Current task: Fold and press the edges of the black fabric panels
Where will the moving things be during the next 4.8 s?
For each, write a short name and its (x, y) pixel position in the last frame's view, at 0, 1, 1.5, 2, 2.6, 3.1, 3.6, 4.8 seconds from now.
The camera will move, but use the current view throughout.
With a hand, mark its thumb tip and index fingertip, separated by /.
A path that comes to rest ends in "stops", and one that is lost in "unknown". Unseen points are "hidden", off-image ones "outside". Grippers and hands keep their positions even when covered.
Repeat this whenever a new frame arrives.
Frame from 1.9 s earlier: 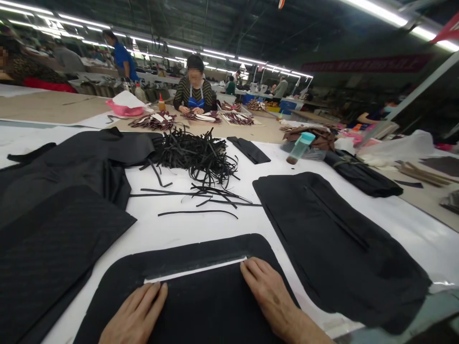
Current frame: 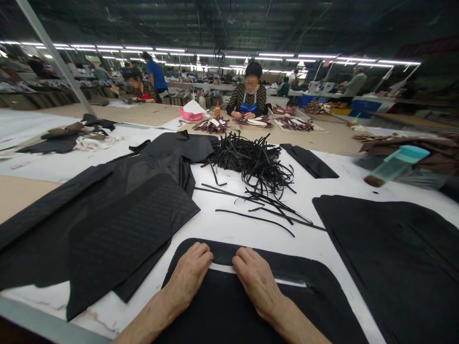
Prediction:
left hand: (209, 258)/(213, 267) (206, 253)/(210, 259) (220, 271)/(238, 264) (195, 266)/(209, 261) (225, 278)/(241, 268) (223, 280)/(238, 267) (223, 282)/(240, 266) (263, 284)/(277, 271)
right hand: (237, 264)/(235, 271) (247, 260)/(244, 265) (249, 259)/(246, 262) (251, 261)/(247, 265) (257, 267)/(251, 262) (289, 271)/(288, 277) (289, 265)/(287, 273) (293, 266)/(288, 270)

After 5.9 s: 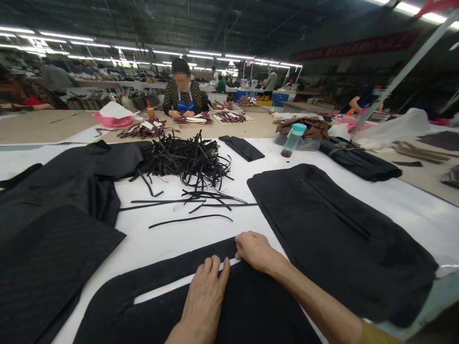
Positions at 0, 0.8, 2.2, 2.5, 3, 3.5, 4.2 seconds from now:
black fabric panel with slit: (195, 306) (195, 306) (187, 313) (187, 313) (188, 314) (192, 313) (199, 317)
left hand: (215, 277)/(228, 259) (203, 280)/(220, 262) (202, 295)/(215, 277) (201, 297)/(216, 277) (196, 300)/(216, 276) (198, 297)/(214, 276) (145, 314)/(163, 299)
right hand: (241, 257)/(240, 255) (243, 256)/(242, 255) (226, 259)/(226, 261) (215, 264)/(215, 267) (221, 265)/(220, 267) (241, 259)/(243, 257) (242, 255)/(243, 259)

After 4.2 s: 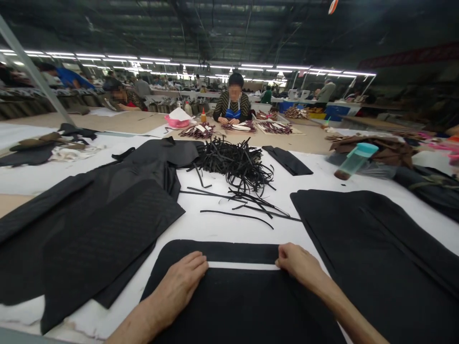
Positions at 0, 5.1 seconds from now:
black fabric panel with slit: (240, 298) (399, 275)
black fabric panel with patterned side: (108, 239) (184, 286)
left hand: (201, 273)/(213, 269) (217, 303)/(218, 309)
right hand: (283, 262)/(284, 266) (218, 269)/(213, 264)

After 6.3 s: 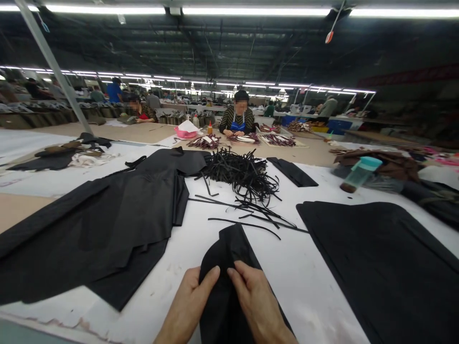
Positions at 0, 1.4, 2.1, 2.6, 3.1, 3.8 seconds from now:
black fabric panel with patterned side: (229, 291) (243, 324) outside outside outside outside
right hand: (226, 268)/(229, 278) outside unknown

